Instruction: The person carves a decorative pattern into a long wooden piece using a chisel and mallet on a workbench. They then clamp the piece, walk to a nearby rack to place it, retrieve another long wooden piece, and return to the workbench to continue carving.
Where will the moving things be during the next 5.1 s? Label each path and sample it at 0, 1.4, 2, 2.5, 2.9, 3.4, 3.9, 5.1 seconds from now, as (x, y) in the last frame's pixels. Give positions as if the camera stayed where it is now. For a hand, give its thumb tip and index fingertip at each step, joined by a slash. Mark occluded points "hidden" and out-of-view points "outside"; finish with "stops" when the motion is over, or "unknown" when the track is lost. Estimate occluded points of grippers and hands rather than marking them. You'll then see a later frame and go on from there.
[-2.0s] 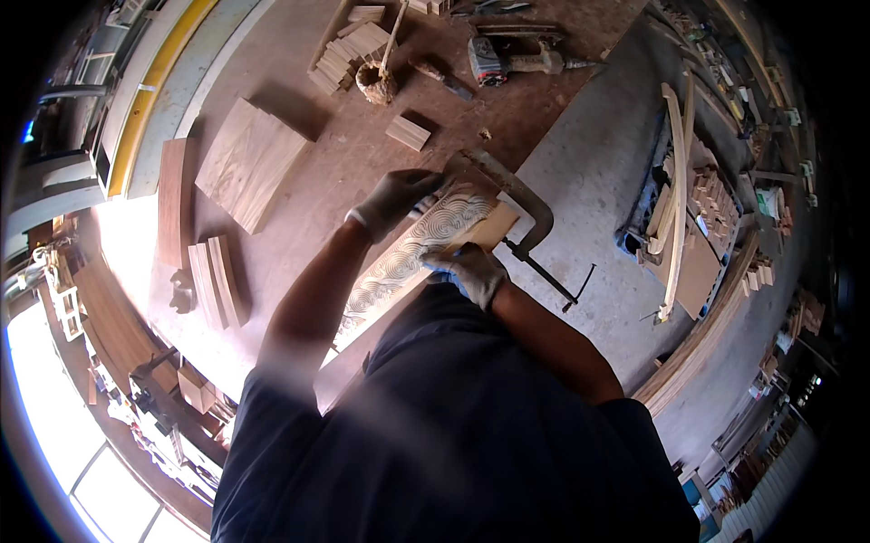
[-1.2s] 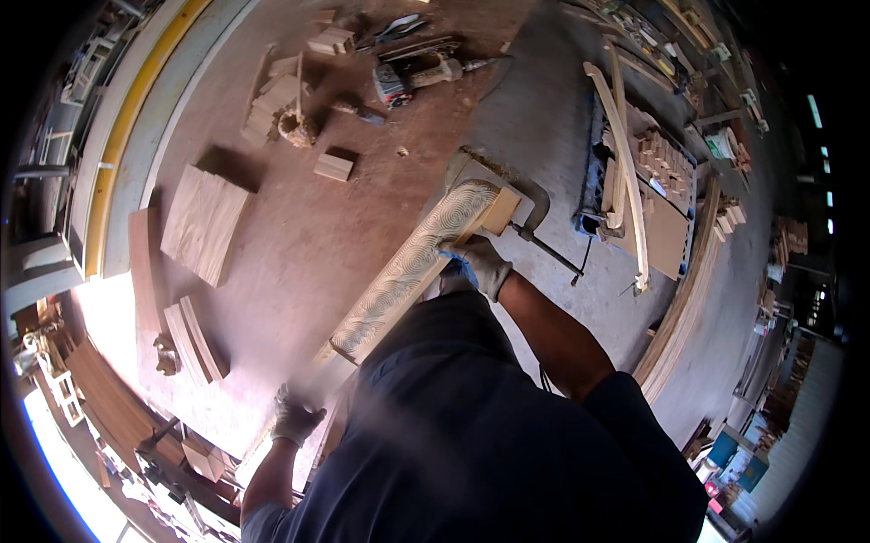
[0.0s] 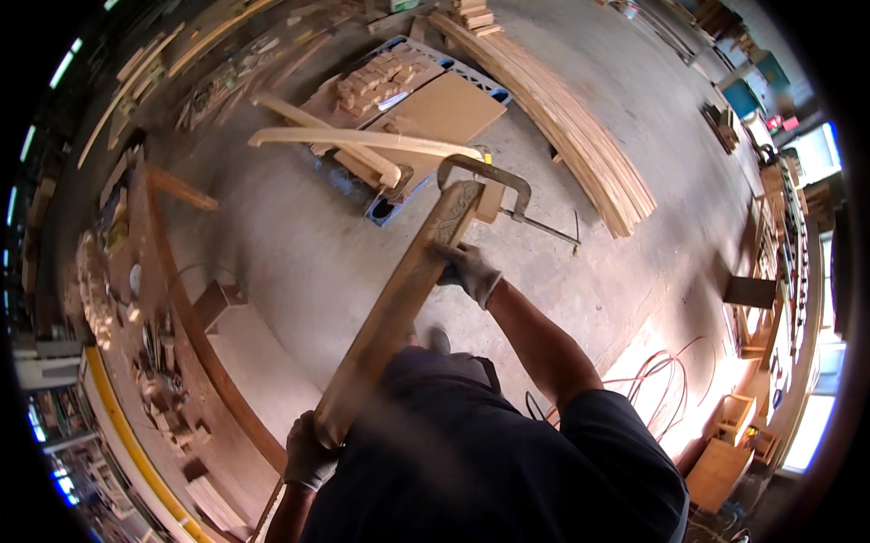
carved wooden beam with C-clamp attached: (364, 364) (536, 218) (553, 182) (571, 160) (576, 174) (574, 160) (613, 179) (659, 236)
left hand: (342, 435)/(316, 419) (484, 249)/(480, 214) (522, 191)/(510, 166) (558, 192)/(536, 173) (572, 202)/(552, 190) (551, 233)/(527, 205) (555, 222)/(540, 193) (606, 229)/(611, 203)
right hand: (438, 248)/(431, 252) (610, 209)/(601, 214) (634, 178)/(626, 182) (621, 125)/(615, 131) (609, 115)/(602, 122) (614, 120)/(608, 131) (662, 164)/(654, 173) (707, 269)/(698, 273)

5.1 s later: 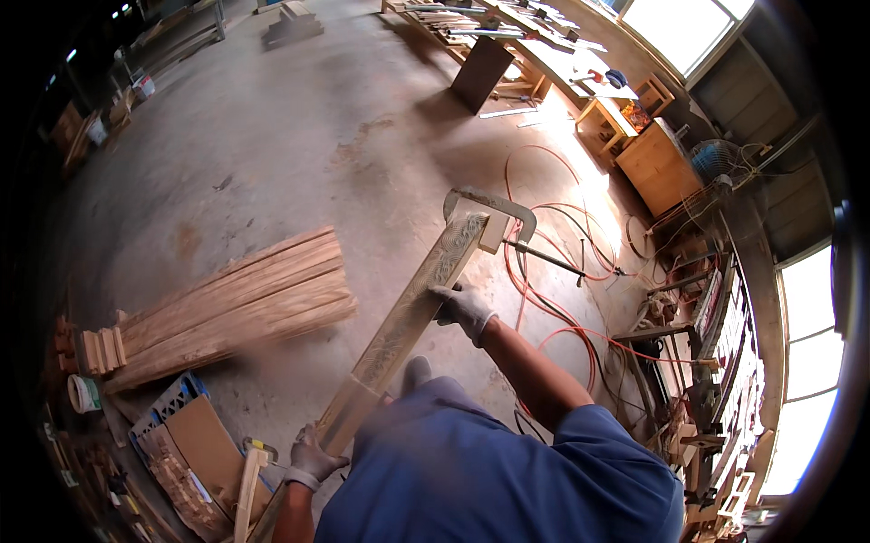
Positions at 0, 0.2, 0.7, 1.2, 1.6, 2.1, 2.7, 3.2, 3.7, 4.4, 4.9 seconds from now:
carved wooden beam with C-clamp attached: (364, 380) (382, 365) (435, 334) (405, 373) (352, 437) (287, 456) (264, 497) (257, 541) (229, 528) (226, 498) (224, 481)
left hand: (348, 460)/(316, 427) (356, 450)/(324, 417) (387, 423)/(359, 395) (406, 444)/(365, 424) (379, 469)/(348, 458) (354, 473)/(325, 474) (338, 506)/(320, 507) outside outside (258, 523)/(248, 517) (256, 511)/(244, 505)
right hand: (433, 287)/(432, 295) (447, 280)/(447, 289) (492, 252)/(486, 260) (452, 249)/(454, 261) (374, 271)/(376, 273) (243, 314)/(250, 312) (196, 378)/(203, 377) (197, 435)/(206, 432) (206, 447)/(215, 449) (216, 426)/(221, 429) (219, 418)/(225, 419)

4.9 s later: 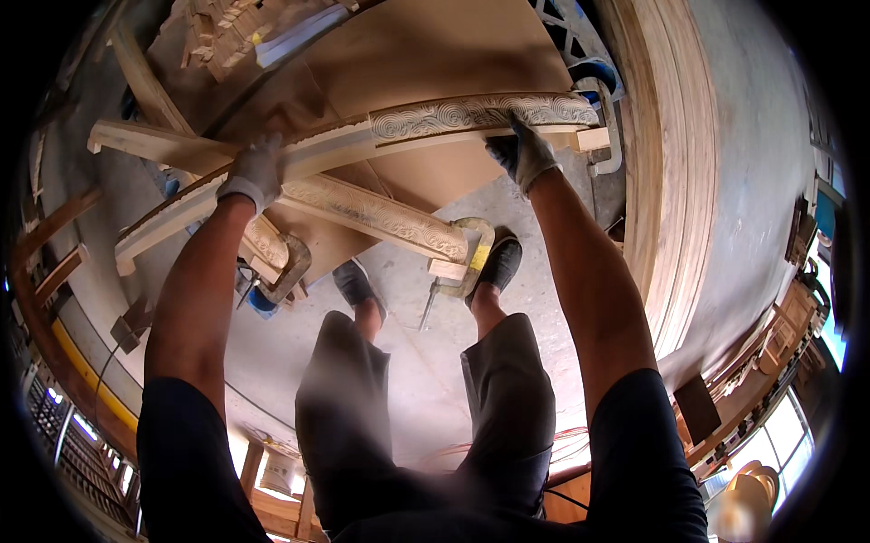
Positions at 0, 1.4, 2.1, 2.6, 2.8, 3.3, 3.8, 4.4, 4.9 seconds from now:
carved wooden beam with C-clamp attached: (353, 138) (292, 142) (278, 133) stops
left hand: (269, 182)/(275, 144) (290, 167)/(287, 131) (319, 420)/(312, 405) (352, 447)/(347, 436) (368, 456)/(366, 450) (326, 473)/(320, 463) (317, 454)/(320, 451) (265, 433)/(265, 431) (138, 435)/(138, 424)
right hand: (510, 113)/(499, 120) (492, 190)/(494, 208) (553, 445)/(554, 451) (560, 403)/(559, 402) (555, 424)/(554, 423) (526, 443)/(528, 443) (448, 452)/(456, 450) (354, 424)/(370, 427) (154, 341)/(169, 339)

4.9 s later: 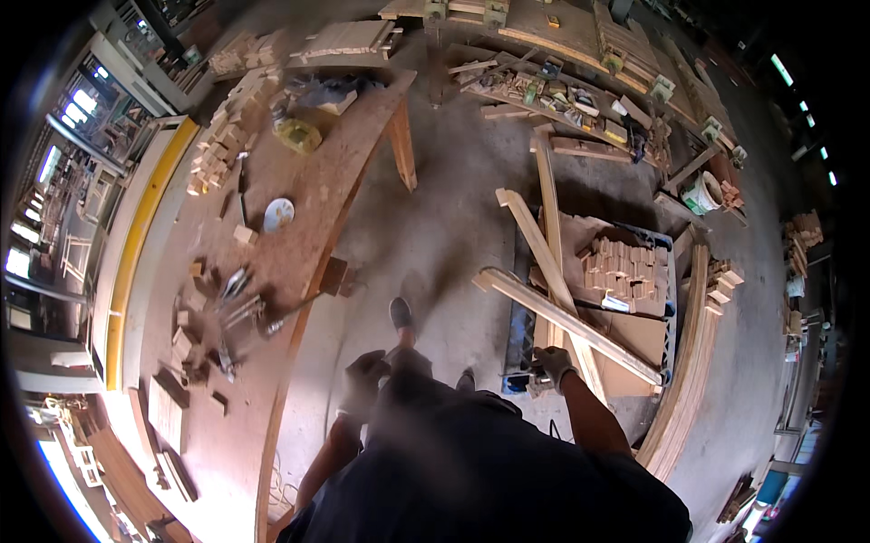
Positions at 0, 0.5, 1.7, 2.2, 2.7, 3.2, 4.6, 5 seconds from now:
left hand: (379, 363)/(381, 355) (394, 227)/(399, 225) (449, 90)/(450, 88) (473, 62)/(474, 63) (489, 31)/(491, 31) (463, 31)/(464, 29) (466, 59)/(463, 62) (464, 49)/(458, 52)
right hand: (533, 351)/(534, 358) (517, 337)/(517, 346) (545, 191)/(543, 199) (542, 148)/(541, 153) (539, 46)/(541, 53) outside (464, 5)/outside outside

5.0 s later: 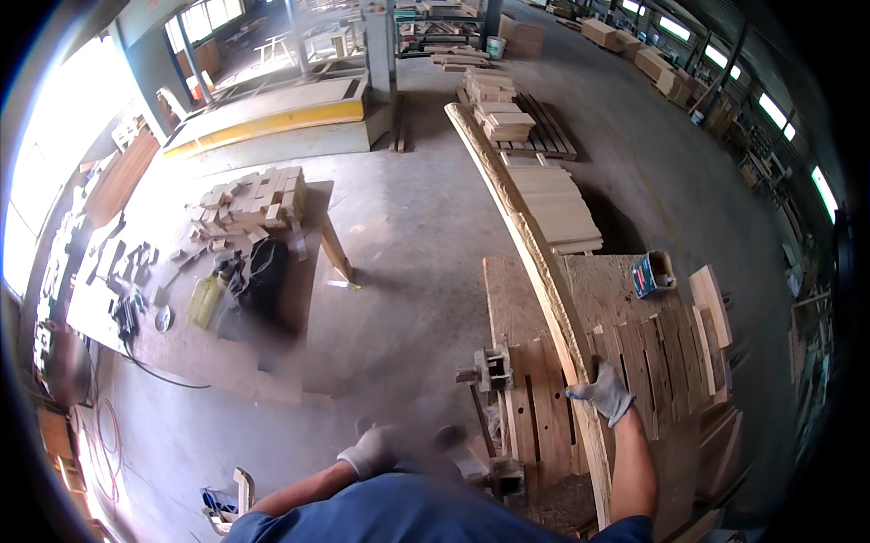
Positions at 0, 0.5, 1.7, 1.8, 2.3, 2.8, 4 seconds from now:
long pale curved wooden beam: (557, 305) (387, 291) (181, 384) (169, 384) (135, 370) (123, 360) (90, 348)
left hand: (413, 447)/(416, 436) (333, 441)/(335, 432) (324, 505)/(331, 505) (309, 509)/(315, 509) (250, 497)/(255, 497) (244, 479)/(252, 484) (141, 446)/(143, 446)
right hand: (567, 390)/(577, 363) (438, 424)/(439, 392) (206, 415)/(231, 403) (186, 413)/(210, 403) (133, 382)/(157, 380) (120, 357)/(134, 363) (84, 357)/(94, 357)

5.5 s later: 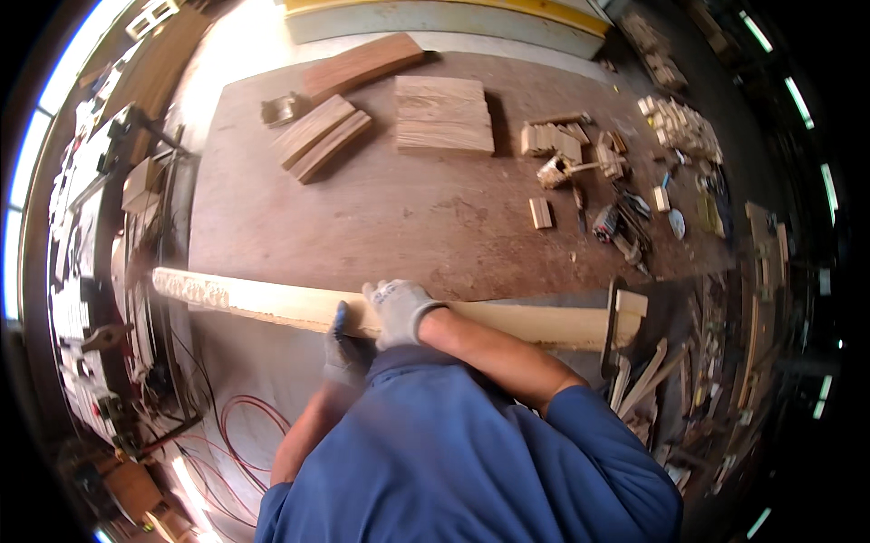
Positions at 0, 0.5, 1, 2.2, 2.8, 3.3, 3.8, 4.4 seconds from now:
long pale curved wooden beam: (374, 315) (353, 277) (355, 265) (364, 269) (354, 266) stops
dark metal C-clamp: (610, 333) (530, 300) (520, 299) (503, 301) (504, 295) (488, 239) (382, 190) (382, 190)
left hand: (341, 304)/(363, 296) (304, 249)/(324, 251) (305, 236)/(322, 247) (495, 293)/(494, 275) (495, 285)/(498, 270) (474, 240)/(479, 239) (377, 208)/(382, 207) (351, 277)/(346, 250)
right hand: (383, 339)/(376, 294) (473, 326)/(488, 320) (524, 369)/(526, 372) (476, 376)/(476, 375) (496, 379)/(492, 374) (488, 350)/(489, 340) (421, 283)/(429, 266) (261, 430)/(252, 404)

